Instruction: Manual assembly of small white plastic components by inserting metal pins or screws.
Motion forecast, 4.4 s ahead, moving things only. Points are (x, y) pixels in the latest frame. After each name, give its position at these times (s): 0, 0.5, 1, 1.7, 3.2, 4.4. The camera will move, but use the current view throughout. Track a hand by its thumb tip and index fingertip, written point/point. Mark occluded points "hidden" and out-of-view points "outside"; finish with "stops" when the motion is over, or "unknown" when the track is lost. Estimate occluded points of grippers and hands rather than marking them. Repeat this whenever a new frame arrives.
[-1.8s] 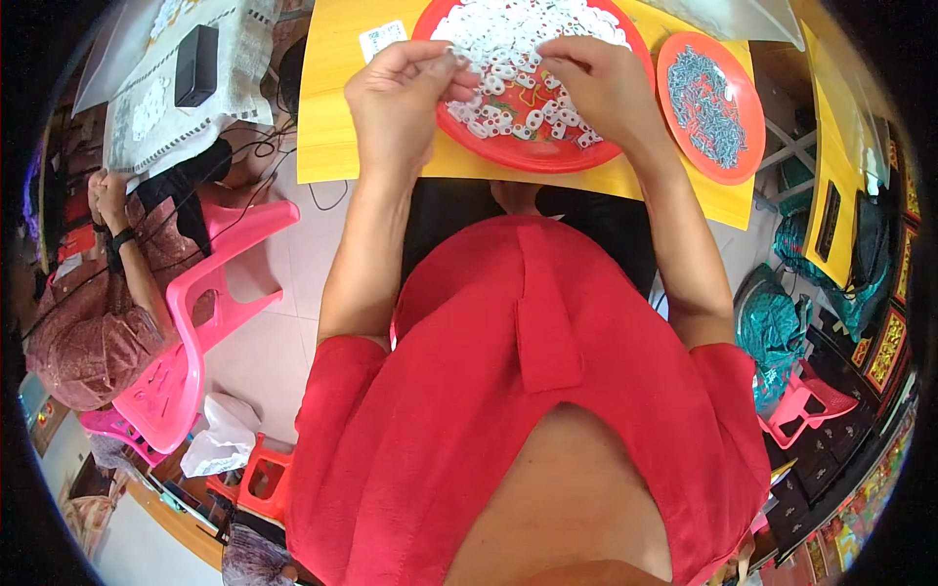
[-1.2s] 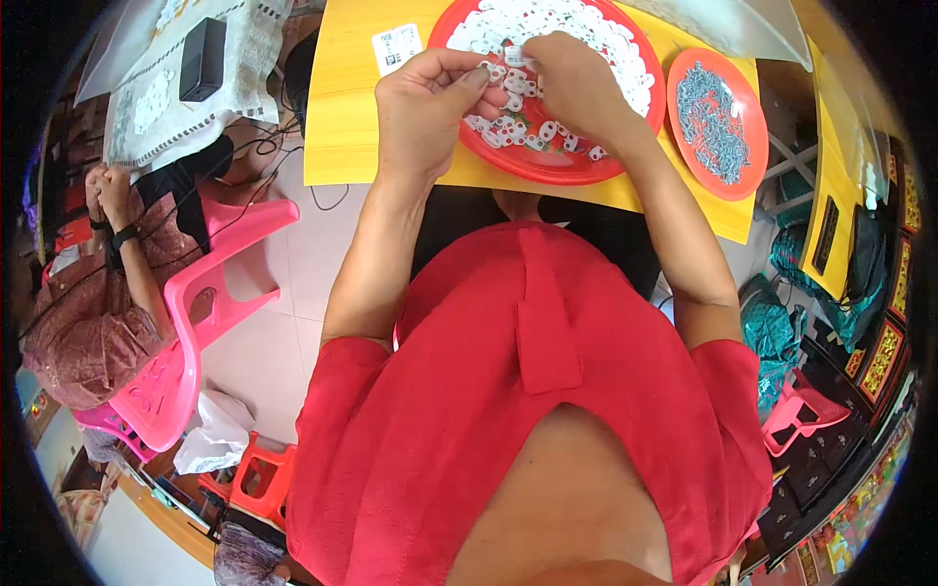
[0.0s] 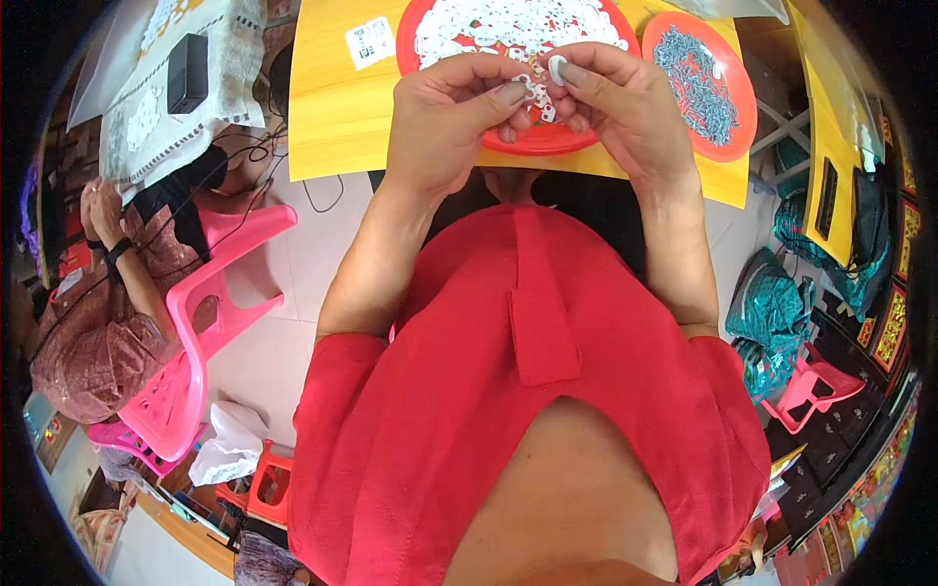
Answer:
small white plastic piece: (523, 82) (528, 85) (522, 82) (528, 82) (531, 84) (543, 113)
small white plastic piece: (557, 69) (544, 77) (534, 76) (559, 73) (553, 75) (550, 109)
left hand: (516, 90)/(528, 70) (526, 92)/(534, 75) (528, 89)/(531, 75) (528, 93)/(531, 69) (531, 92)/(537, 75) (552, 122)/(556, 97)
right hand: (574, 67)/(554, 59) (557, 81)/(550, 75) (545, 82)/(539, 75) (580, 78)/(567, 59) (567, 84)/(559, 62) (568, 111)/(565, 101)

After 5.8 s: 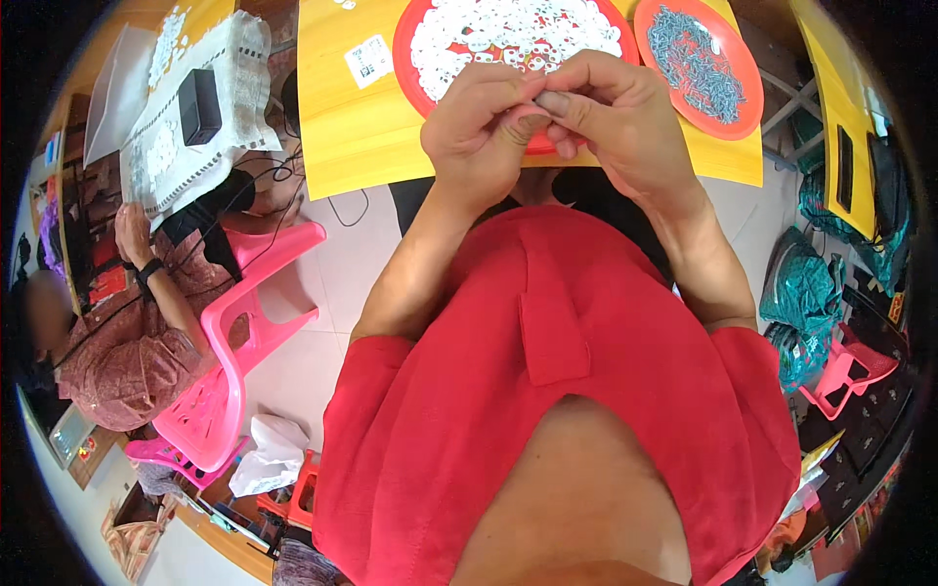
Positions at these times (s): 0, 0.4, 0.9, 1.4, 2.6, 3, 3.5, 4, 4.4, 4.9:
small white plastic piece: (538, 100) (547, 82) hidden hidden hidden hidden hidden hidden hidden hidden
small metal pin: hidden hidden hidden hidden hidden (689, 48) (616, 60) (593, 71) (549, 59) (537, 62)
left hand: (551, 116)/(542, 86) (540, 108)/(537, 60) (443, 83)/(438, 63) (472, 70)/(476, 59) (493, 77)/(499, 59) (509, 78)/(515, 53) (473, 63)/(478, 49) (505, 82)/(505, 70) (533, 80)/(524, 68) (523, 76)/(523, 59)
right hand: (553, 99)/(546, 96) (572, 80)/(553, 69) unknown

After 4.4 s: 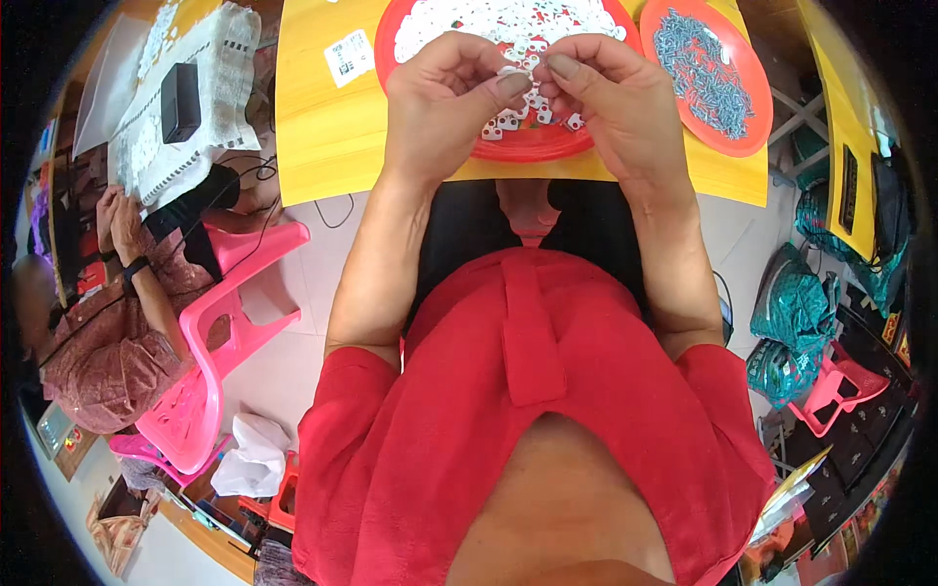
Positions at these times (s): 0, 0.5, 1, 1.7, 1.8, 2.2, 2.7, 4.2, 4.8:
small white plastic piece: (511, 72) (515, 68) (520, 71) (466, 48) (449, 40) (398, 32) (436, 41) (518, 67) (514, 71)
small white plastic piece: hidden hidden hidden hidden hidden hidden (500, 44) (546, 82) (551, 65)
left hand: (524, 80)/(515, 66) (514, 75)/(515, 57) (520, 79)/(526, 68) (475, 60)/(473, 46) (454, 53)/(451, 37) (390, 45)/(392, 22) (438, 51)/(441, 31) (521, 77)/(525, 57) (515, 83)/(522, 57)
right hand: (565, 64)/(550, 55) (547, 66)/(530, 56) (546, 66)/(537, 63) (536, 52)/(528, 47) (542, 44)/(534, 37) (488, 55)/(488, 45) (510, 59)/(499, 44) (549, 95)/(549, 72) (564, 73)/(553, 55)

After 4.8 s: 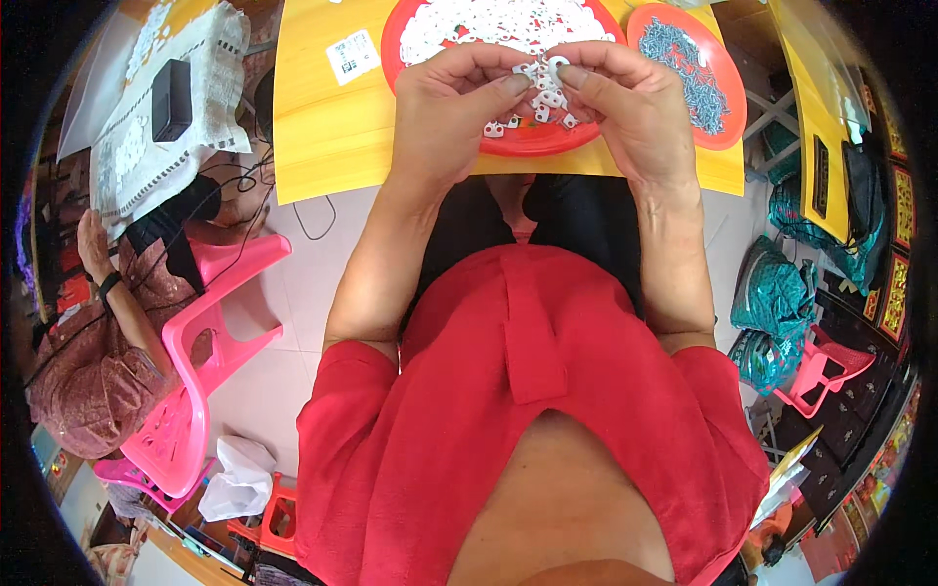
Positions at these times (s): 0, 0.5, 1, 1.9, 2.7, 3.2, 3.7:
small white plastic piece: (525, 70) (529, 75) (542, 74) (547, 95) hidden hidden hidden
small white plastic piece: (558, 66) (556, 72) (553, 71) (552, 94) hidden hidden hidden
left hand: (526, 81)/(531, 58) (531, 83)/(539, 64) (539, 84)/(541, 58) (555, 108)/(557, 77) (471, 84)/(468, 56) (460, 92)/(470, 79) (464, 88)/(472, 65)
right hand: (571, 73)/(560, 57) (566, 79)/(558, 62) (569, 76)/(559, 63) (560, 101)/(561, 98) unknown

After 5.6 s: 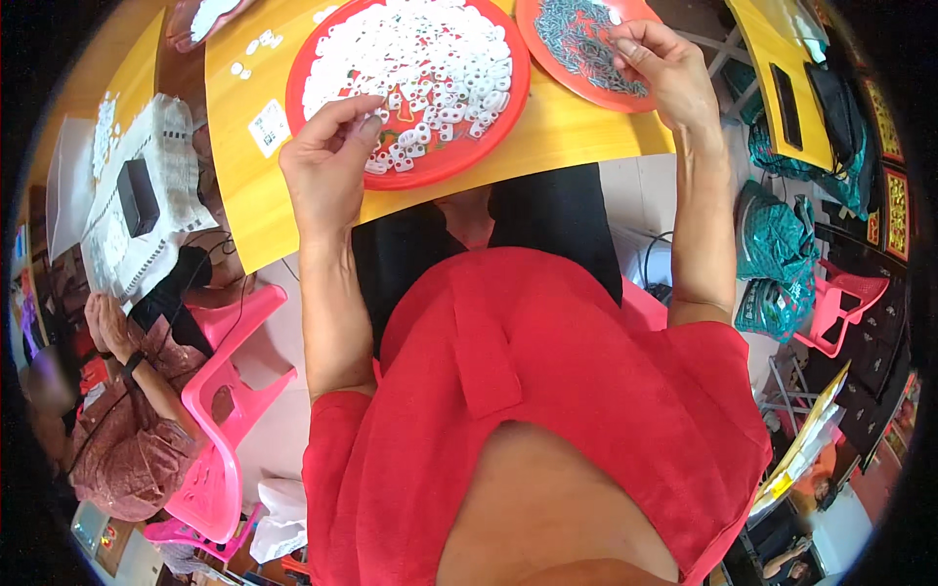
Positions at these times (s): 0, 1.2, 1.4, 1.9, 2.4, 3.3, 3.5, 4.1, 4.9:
small white plastic piece: (380, 114) (384, 120) (382, 118) (381, 118) (382, 115) (413, 111) (415, 112) stops
small metal pin: hidden hidden hidden hidden (596, 42) (432, 98) (430, 103) (430, 105) (420, 113)
left hand: (378, 123)/(375, 102) (384, 124)/(380, 103) (381, 124)/(377, 103) (381, 123)/(377, 101) (382, 126)/(377, 98) (411, 119)/(410, 96) (411, 121)/(409, 103) (410, 122)/(411, 108) (419, 122)/(417, 109)
right hand: (624, 42)/(614, 37) (617, 50)/(618, 47) (622, 46)/(623, 42) (626, 48)/(627, 43) (607, 40)/(595, 36) (441, 98)/(438, 98) (439, 104)/(437, 104) (440, 107)/(439, 106) (428, 113)/(429, 113)

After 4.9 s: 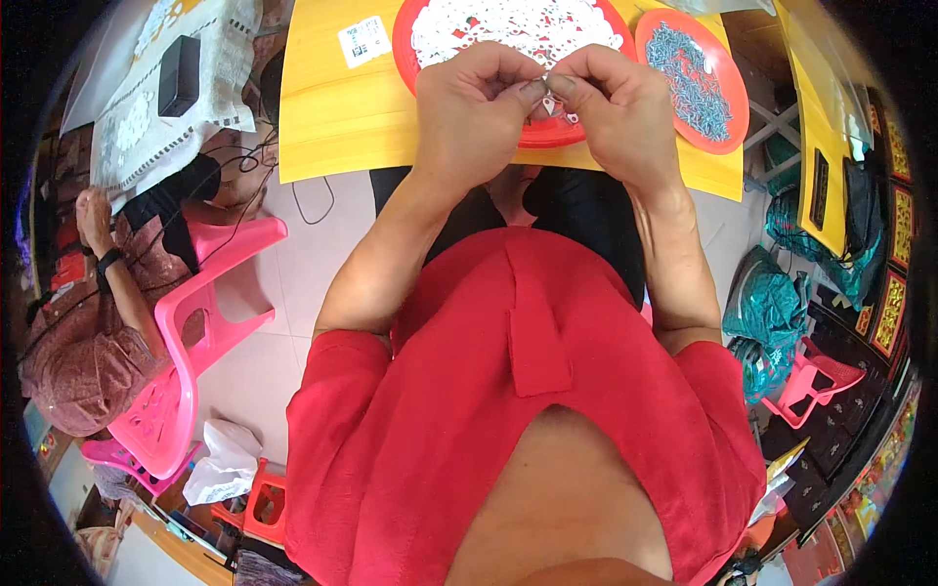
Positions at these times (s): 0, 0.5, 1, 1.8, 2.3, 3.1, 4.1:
small white plastic piece: (542, 81) (506, 50) (421, 26) (467, 35) (477, 40) (526, 60) (539, 67)
small white plastic piece: hidden hidden hidden hidden (516, 77) (540, 66) (565, 61)
left hand: (544, 85)/(546, 73) (505, 60)/(505, 43) (407, 34)/(417, 15) (457, 40)/(468, 24) (466, 47)/(477, 30) (519, 64)/(528, 47) (536, 72)/(545, 53)
right hand: (556, 80)/(553, 81) (615, 52)/(600, 43) (515, 52)/(505, 42) (561, 55)/(559, 47) (533, 83)/(525, 73) (552, 65)/(535, 52) (578, 66)/(569, 60)

